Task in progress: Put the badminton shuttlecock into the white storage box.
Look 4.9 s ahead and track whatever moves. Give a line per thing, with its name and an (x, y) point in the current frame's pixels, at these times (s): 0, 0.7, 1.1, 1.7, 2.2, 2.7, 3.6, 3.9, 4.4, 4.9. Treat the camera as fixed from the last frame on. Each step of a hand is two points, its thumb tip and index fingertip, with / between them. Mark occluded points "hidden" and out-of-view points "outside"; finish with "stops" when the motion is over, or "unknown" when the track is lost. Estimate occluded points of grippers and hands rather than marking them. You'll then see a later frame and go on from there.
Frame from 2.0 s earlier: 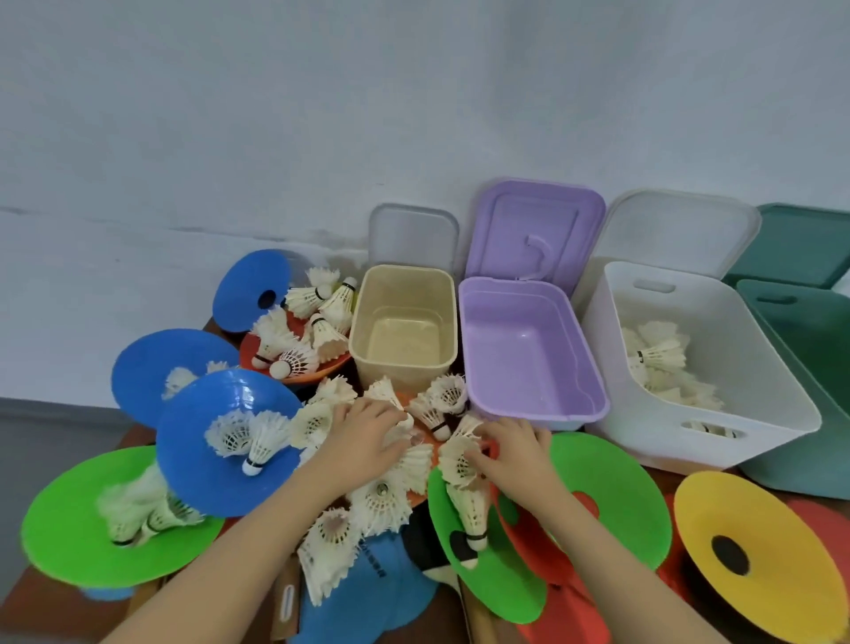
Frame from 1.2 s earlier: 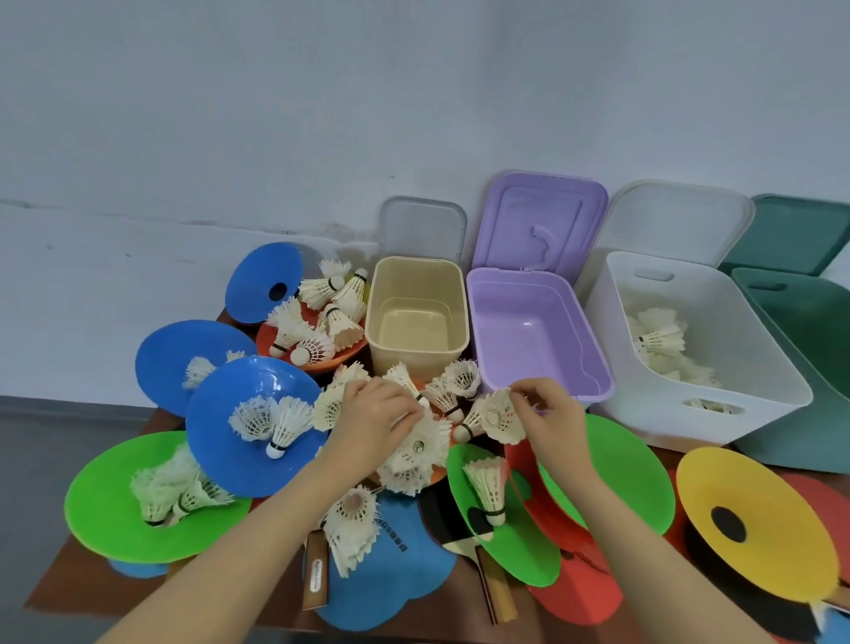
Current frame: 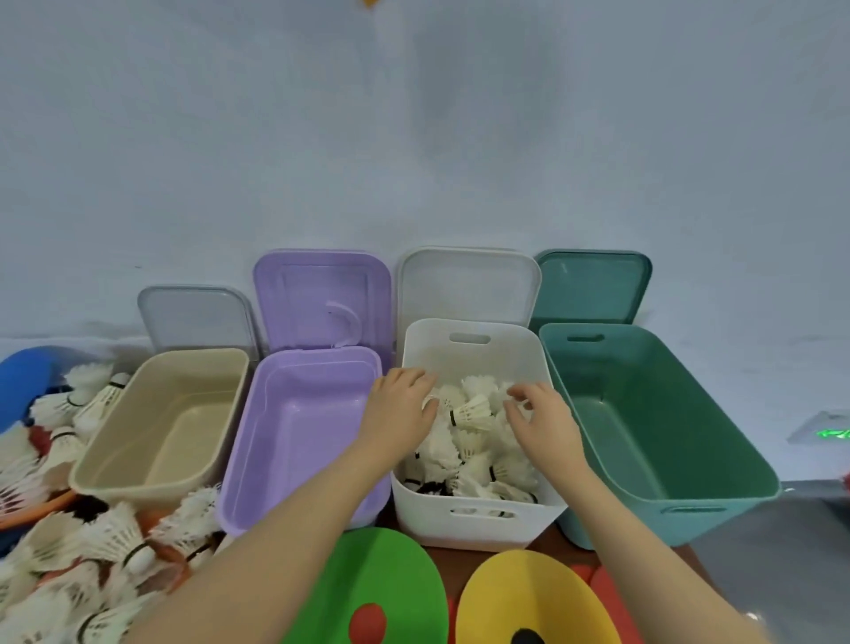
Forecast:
white shuttlecock: (459, 448) (526, 431) stops
white shuttlecock: (133, 625) (133, 625) (133, 625) (119, 602) (203, 518) (425, 408) hidden hidden hidden hidden
white shuttlecock: hidden hidden (47, 628) (39, 600) (118, 491) (367, 385) (441, 370) (441, 370) (441, 370) hidden
left hand: (434, 396)/(435, 370) (211, 517)/(232, 499) outside/(75, 572) outside/(8, 631) (50, 528)/(77, 514) (343, 396)/(350, 391) (404, 360)/(405, 344) (342, 392)/(345, 376) (112, 555)/(147, 517) outside/(23, 579)
right hand: (506, 397)/(507, 389) (317, 512)/(323, 489) outside/(158, 591) (75, 626)/(110, 580) (171, 556)/(195, 517) (417, 427)/(426, 400) (457, 373)/(463, 354) (412, 408)/(412, 386) (213, 555)/(226, 522) (100, 629)/(101, 602)

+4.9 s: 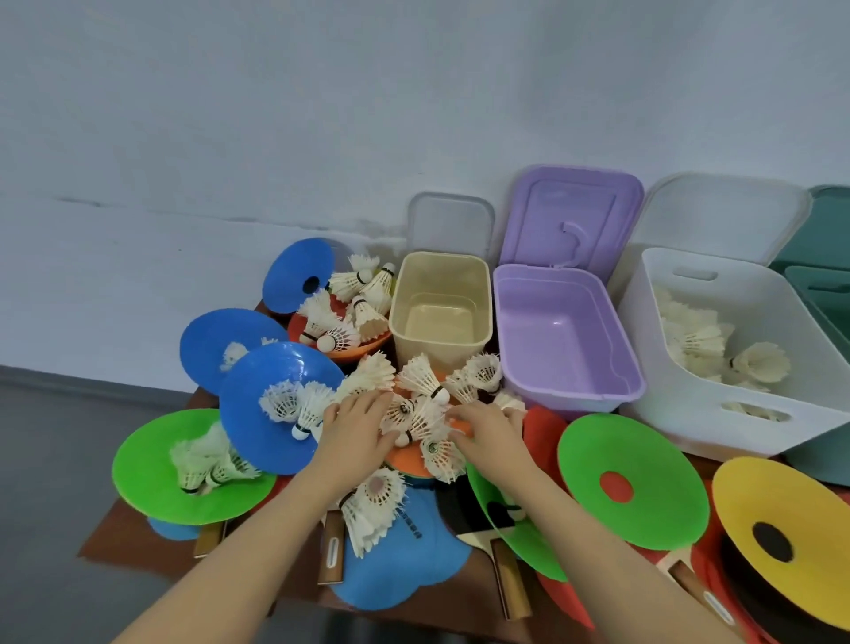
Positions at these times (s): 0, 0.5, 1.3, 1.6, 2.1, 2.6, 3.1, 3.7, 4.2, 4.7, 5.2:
white shuttlecock: (444, 455) (477, 418) (559, 398) (673, 357) (768, 364) (761, 373) (754, 381) stops
white shuttlecock: (397, 416) (400, 410) (473, 349) (591, 313) (703, 336) (698, 329) hidden hidden hidden hidden hidden
white shuttlecock: (421, 378) (421, 378) (421, 378) (421, 378) (421, 378) (421, 378) (421, 378) (421, 378) (425, 365) (522, 292) (689, 273)
white shuttlecock: (482, 372) (482, 372) (482, 372) (482, 372) (482, 372) (482, 372) (482, 372) (482, 372) (482, 361) (576, 302) (733, 269)
left hand: (398, 421)/(393, 382) (411, 417)/(404, 375) (485, 356)/(473, 321) (599, 324)/(585, 295) (706, 341)/(706, 305) (675, 331)/(666, 302) (511, 347)/(507, 330) (420, 370)/(418, 343) (414, 352)/(424, 336) (515, 289)/(524, 275) (678, 262)/(686, 253)
right hand: (452, 423)/(443, 409) (490, 396)/(484, 392) (574, 377)/(571, 373) (695, 337)/(693, 335) (780, 341)/(771, 336) (731, 345)/(721, 329) (614, 328)/(605, 317) (496, 412)/(489, 395) (492, 368)/(490, 372) (592, 310)/(591, 310) (750, 275)/(750, 273)

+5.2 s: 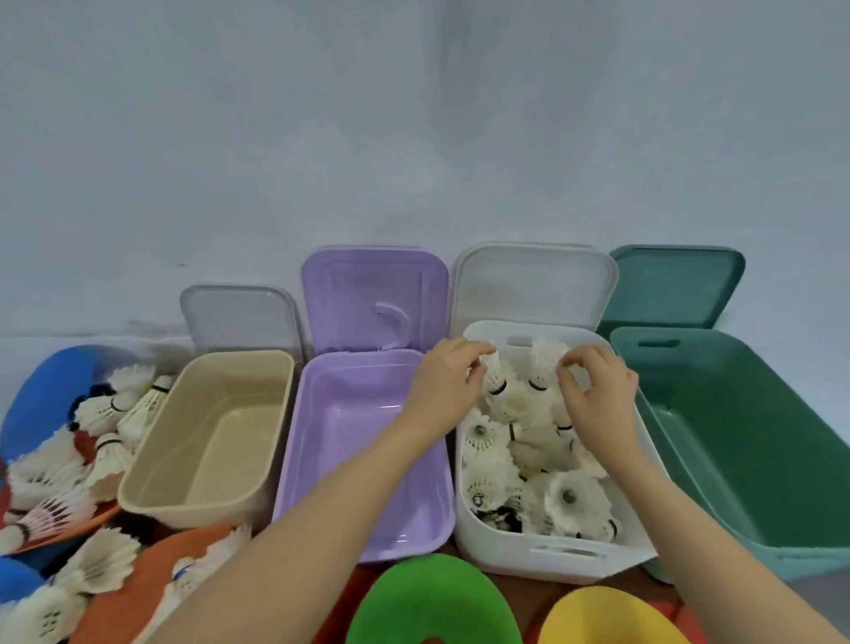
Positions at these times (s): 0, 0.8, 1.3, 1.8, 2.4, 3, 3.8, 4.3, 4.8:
white shuttlecock: (495, 373) (501, 397) hidden hidden hidden hidden hidden hidden hidden
white shuttlecock: (545, 361) (538, 403) hidden hidden hidden hidden hidden hidden hidden
white shuttlecock: (243, 560) (243, 560) (243, 560) (243, 560) (222, 564) (144, 552) (155, 519) (396, 434) (506, 477)
white shuttlecock with blue band: hidden hidden hidden hidden hidden (234, 585) (261, 559) (471, 464) (557, 466)
left hand: (478, 365)/(489, 350) (485, 383)/(482, 365) (313, 493)/(318, 462) (211, 591)/(222, 534) (174, 581)/(197, 540) (81, 585)/(96, 545) (92, 544)/(110, 503) (360, 440)/(375, 409) (501, 456)/(511, 430)
right hand: (561, 370)/(558, 369) (554, 398)/(545, 380) (420, 472)/(409, 453) (276, 603)/(299, 580) (224, 633)/(289, 549) (210, 597)/(224, 550) (238, 555)/(246, 548) (488, 455)/(481, 447) (582, 448)/(571, 439)

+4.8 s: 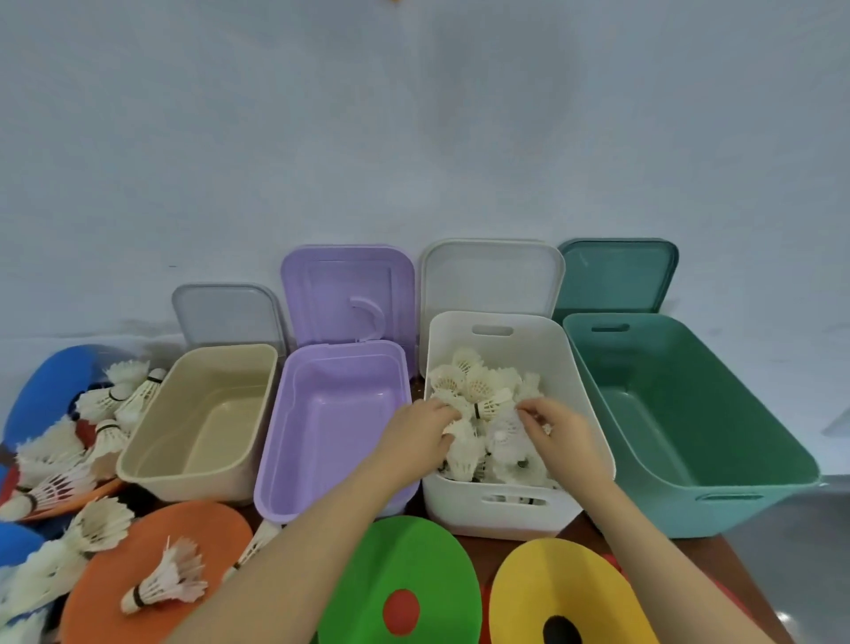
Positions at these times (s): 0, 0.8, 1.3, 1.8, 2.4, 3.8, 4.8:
white shuttlecock: (167, 579) (167, 579) (167, 579) (153, 584) (176, 525) hidden hidden
white shuttlecock: (49, 571) (49, 571) (52, 574) (55, 577) (72, 521) hidden hidden
left hand: (452, 423)/(463, 402) (341, 469)/(347, 456) (103, 552)/(119, 509) (56, 591)/(39, 525) (56, 549)/(60, 494) (444, 446)/(442, 409) (15, 541)/(52, 508)
right hand: (522, 412)/(514, 406) (417, 437)/(411, 421) (178, 539)/(183, 504) (152, 572)/(137, 565) (185, 522)/(173, 509) (530, 453)/(529, 437) (120, 524)/(116, 506)

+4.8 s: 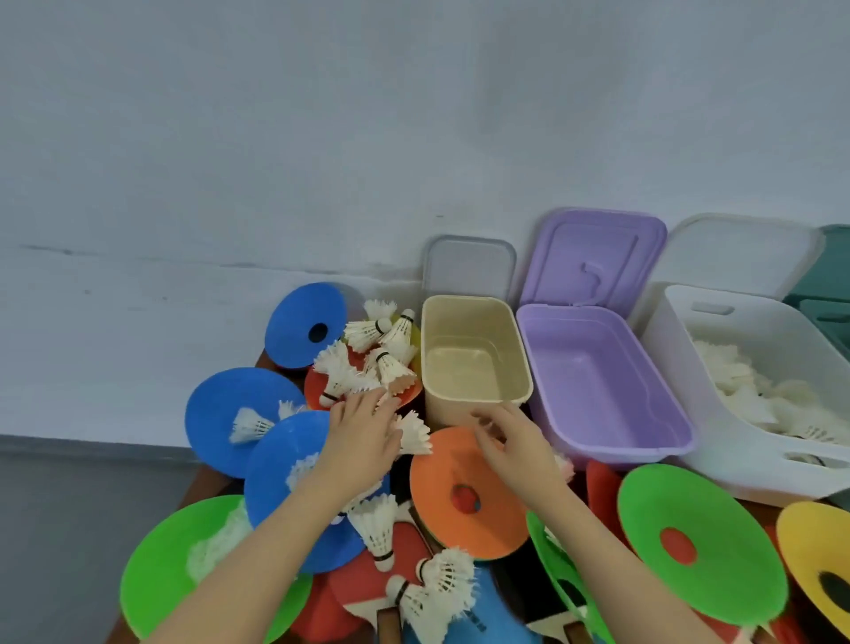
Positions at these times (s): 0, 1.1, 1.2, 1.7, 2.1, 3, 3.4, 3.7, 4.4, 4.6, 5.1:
white shuttlecock: (361, 382) (386, 364) (408, 346) (601, 304) (713, 311) (690, 333) stops
cream shuttlecock: (393, 372) (450, 408) (469, 391) (637, 336) (737, 327) (716, 331) stops
white shuttlecock: (347, 484) (347, 484) (347, 484) (347, 484) (347, 484) (347, 484) (347, 484) (347, 484) (347, 484) (357, 484) (395, 482)
white shuttlecock: (448, 574) (448, 574) (448, 574) (448, 574) (448, 574) (448, 574) (448, 574) (448, 574) (448, 574) (443, 573) (452, 539)
left hand: (398, 430)/(397, 411) (371, 385)/(371, 368) (394, 368)/(395, 352) (592, 314)/(591, 303) (702, 321)/(707, 309) (668, 312)/(658, 299) (553, 343)/(539, 335) (437, 404)/(435, 385) (364, 528)/(369, 518) (365, 530)/(368, 517) (389, 493)/(387, 494)
right hand: (478, 428)/(469, 414) (468, 415)/(460, 378) (489, 400)/(482, 363) (673, 345)/(673, 312) (772, 328)/(776, 304) (725, 332)/(720, 310) (629, 352)/(615, 338) (519, 412)/(512, 394) (426, 542)/(424, 545) (425, 557)/(416, 526) (442, 515)/(436, 508)

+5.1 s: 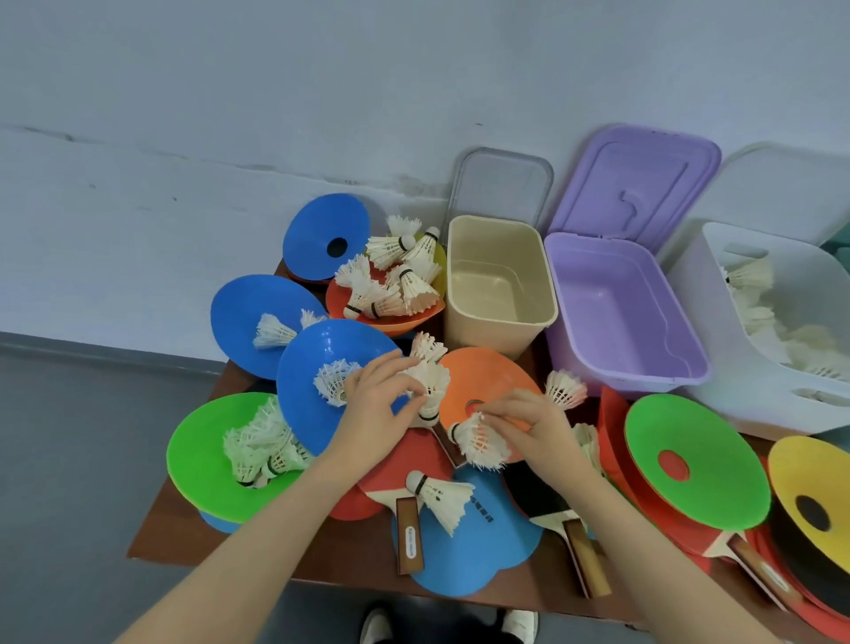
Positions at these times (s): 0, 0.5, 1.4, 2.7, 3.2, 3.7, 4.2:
white shuttlecock: (428, 386) (579, 307) hidden hidden hidden hidden hidden
white shuttlecock: (479, 440) (622, 360) hidden hidden hidden hidden hidden
white shuttlecock: (398, 432) (398, 432) (398, 432) hidden (421, 448) (426, 401) (599, 305)
white shuttlecock: (442, 498) (442, 498) (442, 498) (442, 498) (442, 498) (465, 461) (649, 354)
left hand: (424, 394)/(422, 396) (583, 316)/(573, 318) (802, 340)/(780, 323) (463, 414)/(447, 389) (426, 448)/(423, 409) (438, 408)/(425, 361) (622, 317)/(607, 270)
right hand: (479, 415)/(471, 410) (654, 346)/(647, 332) (827, 355)/(797, 341) (535, 425)/(522, 404) (441, 513)/(456, 449) (471, 481)/(469, 448) (664, 372)/(662, 343)

